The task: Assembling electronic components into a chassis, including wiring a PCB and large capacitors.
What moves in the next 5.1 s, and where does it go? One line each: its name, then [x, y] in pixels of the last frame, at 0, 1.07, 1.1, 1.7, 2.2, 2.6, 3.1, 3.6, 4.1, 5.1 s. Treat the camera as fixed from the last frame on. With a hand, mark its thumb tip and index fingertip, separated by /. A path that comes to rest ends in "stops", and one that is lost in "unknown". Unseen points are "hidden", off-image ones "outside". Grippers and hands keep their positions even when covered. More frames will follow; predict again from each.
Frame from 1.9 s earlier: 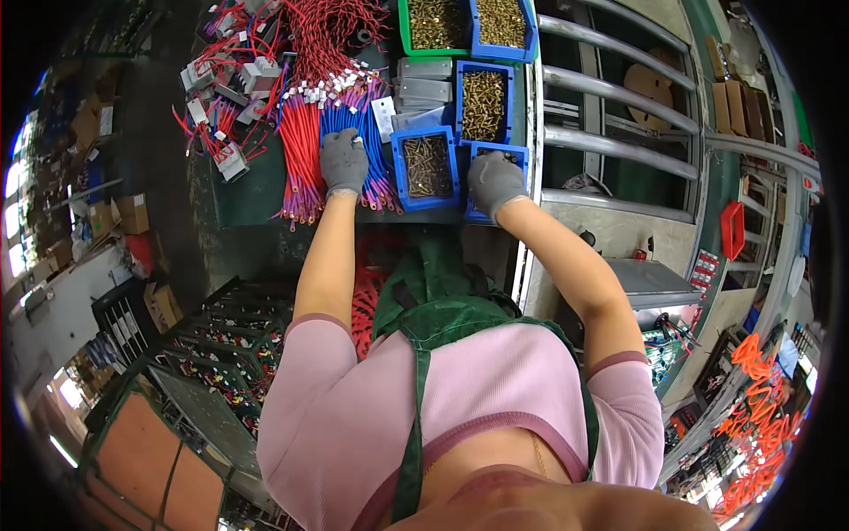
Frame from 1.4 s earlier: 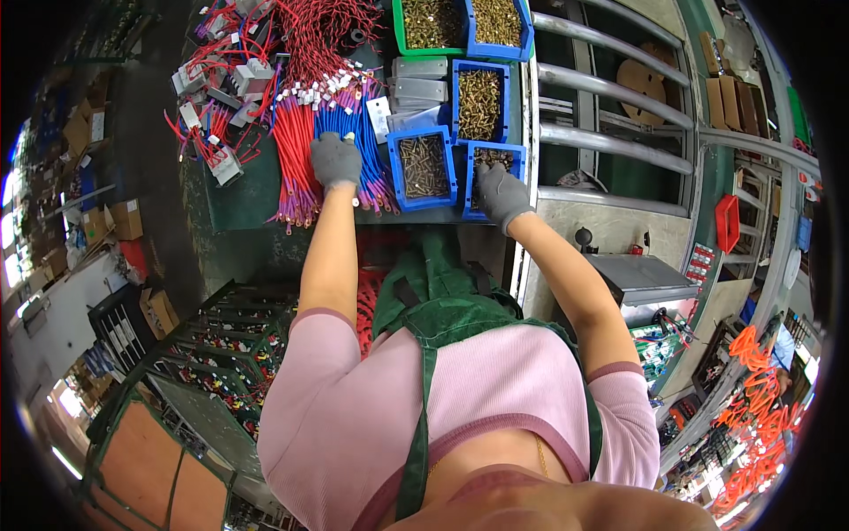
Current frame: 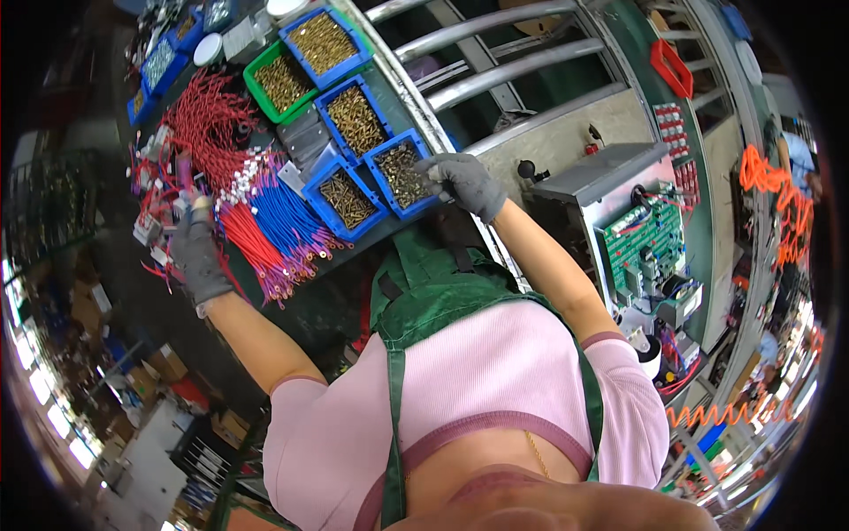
red wire with ring terminals: [212, 243] [661, 345] [660, 347] [658, 359] [667, 325] [678, 330] [664, 352] [657, 349] [677, 359] [679, 344]
blue wire with ring terminals: [190, 199] [663, 353] [663, 354] [628, 382] [600, 401] [610, 396] [604, 423] [600, 408] [603, 439] [625, 417]
small brass bolt: hidden [671, 380] [671, 381] [664, 377] [658, 374] [663, 377] [652, 393] [640, 378] [640, 415] [673, 384]
left hand: [204, 204]/[203, 202] [658, 357]/[657, 351] [657, 358]/[658, 352] [648, 378]/[657, 374] [675, 344]/[681, 336] [680, 349]/[688, 345] [650, 366]/[653, 374] [651, 363]/[654, 371] [660, 375]/[671, 385] [676, 371]/[666, 367]
right hand: [434, 175]/[418, 169] [665, 386]/[673, 377] [667, 386]/[674, 378] [675, 372]/[686, 369] [655, 378]/[657, 375] [658, 381]/[661, 377] [642, 400]/[656, 397] [631, 389]/[636, 376] [635, 425]/[640, 409] [659, 393]/[679, 392]

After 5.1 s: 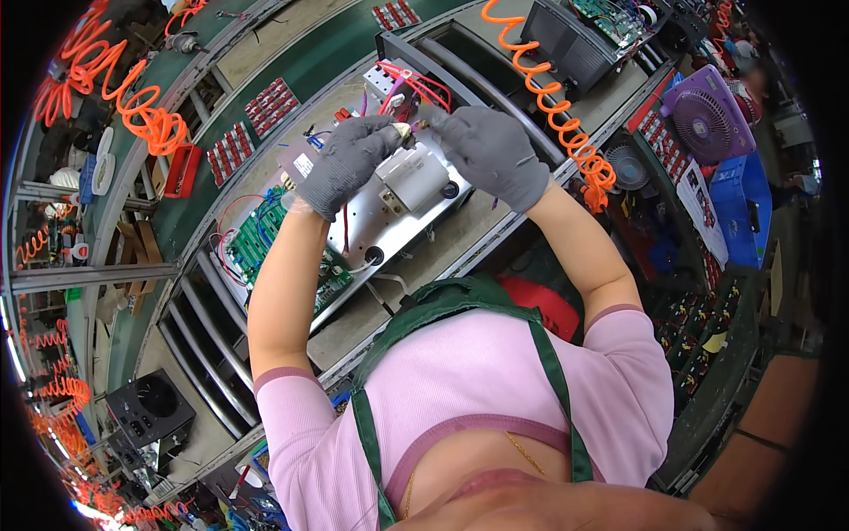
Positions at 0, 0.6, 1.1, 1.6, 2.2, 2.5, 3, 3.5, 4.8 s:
red wire with ring terminals: [356, 159] [405, 130] [391, 126] [377, 135] [373, 145] [373, 149] [372, 148] [373, 149] [343, 168]
blue wire with ring terminals: [496, 199] [486, 233] [455, 227] [458, 231] [447, 226] [448, 228] [451, 227] [451, 228] [445, 224]
small brass bolt: [417, 126] [446, 159] [431, 157] [431, 160] hidden hidden hidden hidden hidden
left hand: [397, 131]/[407, 140] [424, 150]/[435, 136] [413, 137]/[420, 127] [408, 134]/[409, 125] [408, 132]/[402, 127] [408, 132]/[403, 130] [408, 130]/[403, 130] [411, 131]/[403, 128] [349, 105]/[343, 97]
right hand: [446, 137]/[424, 105] [455, 170]/[448, 148] [441, 169]/[434, 155] [444, 170]/[436, 158] [434, 154]/[428, 155] [428, 152]/[427, 155] [431, 148]/[431, 155] [437, 144]/[434, 152] [377, 62]/[362, 58]

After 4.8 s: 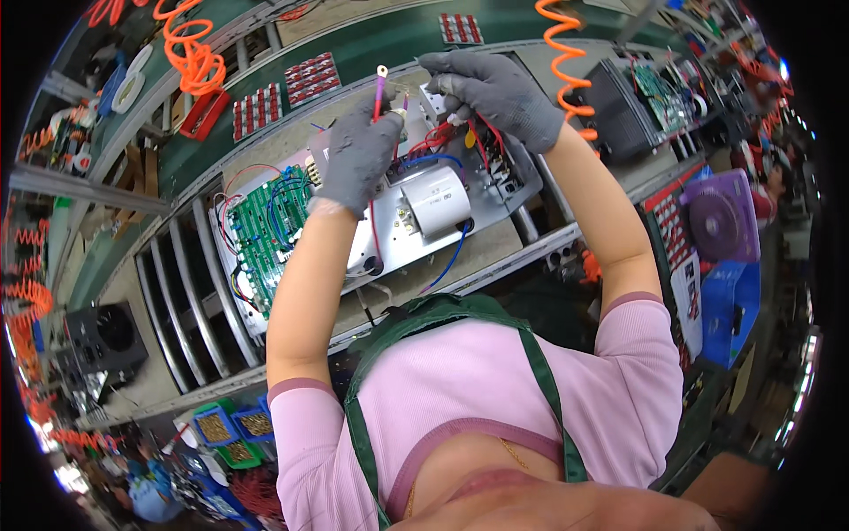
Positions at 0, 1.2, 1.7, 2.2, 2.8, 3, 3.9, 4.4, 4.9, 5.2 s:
red wire with ring terminals: [371, 173] [378, 175] [369, 228] [388, 270] [390, 276] [393, 278] [429, 256] [431, 255] [431, 255] [435, 268]
left hand: [398, 113]/[393, 102] [378, 131]/[374, 134] [346, 162]/[364, 165] [354, 201]/[382, 211] [347, 214]/[378, 218] [350, 219]/[382, 228] [422, 227]/[414, 220] [421, 217]/[409, 213] [416, 209]/[401, 205] [413, 212]/[404, 205]
right hand: [441, 81]/[427, 71] [364, 118]/[357, 102] [348, 164]/[329, 153] [368, 164]/[337, 174] [368, 181]/[344, 184] [377, 181]/[351, 188] [402, 206]/[398, 206] [406, 196]/[400, 198] [403, 193]/[393, 198] [401, 191]/[394, 196]

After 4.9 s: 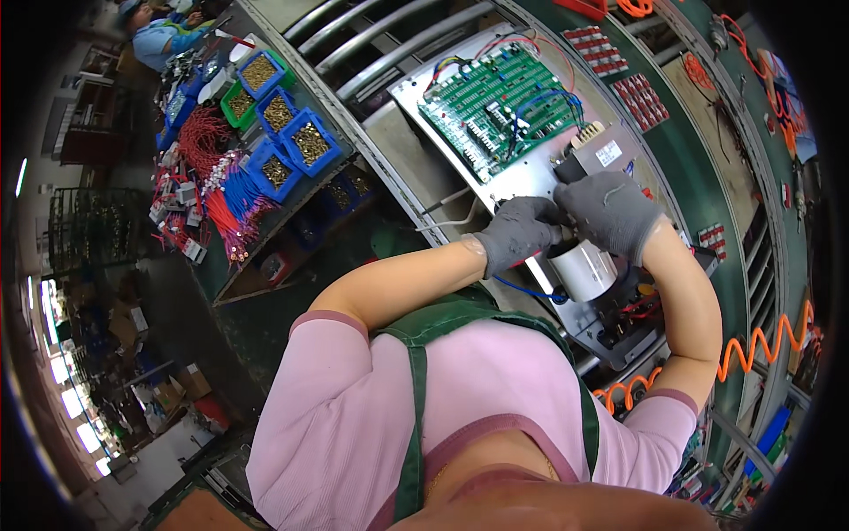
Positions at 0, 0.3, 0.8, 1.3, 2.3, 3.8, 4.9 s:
red wire with ring terminals: [520, 260] [509, 267] [521, 259] [515, 266] [515, 267] [496, 272] [555, 231]
left hand: [565, 237]/[563, 220] [564, 235]/[566, 224] [564, 232]/[571, 209] [566, 231]/[572, 196] [563, 235]/[580, 208] [554, 235]/[569, 217] [564, 213]/[587, 207]
right hand: [583, 222]/[575, 213] [585, 220]/[578, 213] [584, 219]/[570, 209] [582, 223]/[567, 215] [581, 220]/[562, 210] [571, 222]/[549, 211] outside

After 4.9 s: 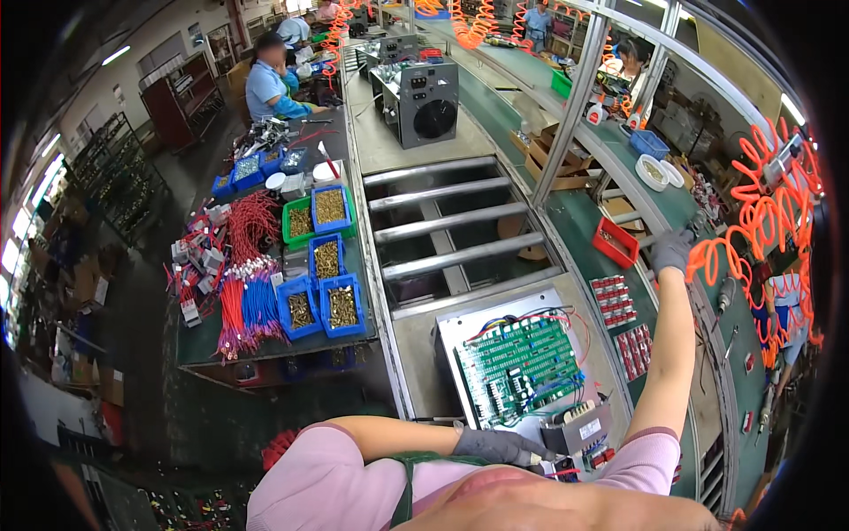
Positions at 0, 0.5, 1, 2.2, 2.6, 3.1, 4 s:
red wire with ring terminals: [524, 471] hidden hidden [475, 509] [456, 497] stops
pneumatic ratchet with orange coiled hose: [690, 236] [698, 249] [694, 264] [629, 453] [607, 448] [592, 449] [585, 457]
left hand: [537, 462]/[557, 457] [537, 460]/[555, 461] [544, 458]/[559, 458] [561, 482]/[571, 457] [511, 483]/[510, 478] stops
right hand: [665, 242]/[670, 236] [697, 279]/[699, 276] [693, 291]/[698, 291] [602, 476]/[604, 439] [587, 451]/[601, 420] [561, 454]/[576, 426] [543, 462]/[559, 436]

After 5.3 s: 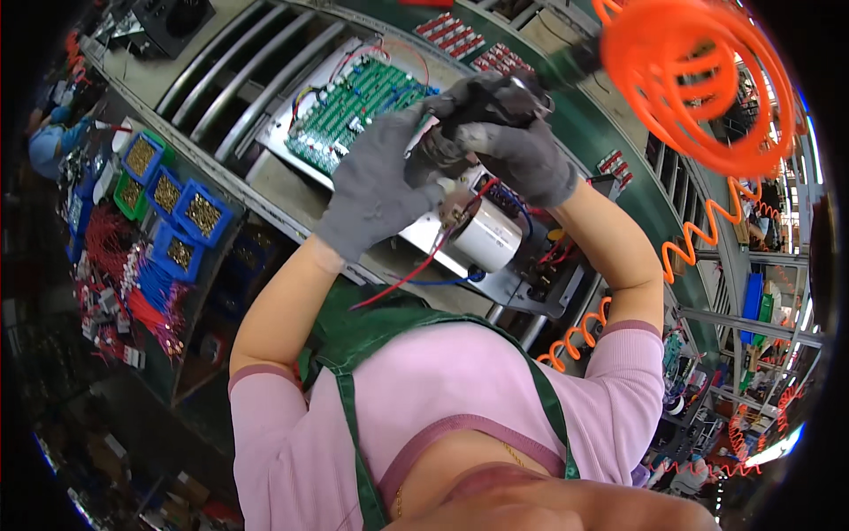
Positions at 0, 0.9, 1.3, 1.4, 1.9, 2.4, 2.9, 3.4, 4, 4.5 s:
pneumatic ratchet with orange coiled hose: [494, 109] outside outside outside hidden hidden hidden hidden hidden hidden
steel wrench: hidden [599, 17] [599, 17] [599, 17] [599, 17] [599, 17] [599, 17] [598, 30] [504, 292] [500, 283]
metal chassis with green PCB and capacitor: [424, 173] [424, 173] [424, 173] [424, 173] [429, 175] [458, 189] [442, 173] stops
left hand: [440, 183]/[421, 111] outside outside [381, 3]/outside [379, 48]/[388, 36] [253, 148]/[255, 134] [288, 114]/[291, 100] [294, 79]/[297, 63] [485, 243]/[520, 254] [509, 237]/[537, 241]
right hand: [472, 138]/[465, 93] outside outside outside [564, 177]/[575, 151] [596, 208]/[612, 203] [594, 47]/[600, 45] [623, 64]/[623, 61] [481, 343]/[473, 329] [464, 317]/[479, 307]

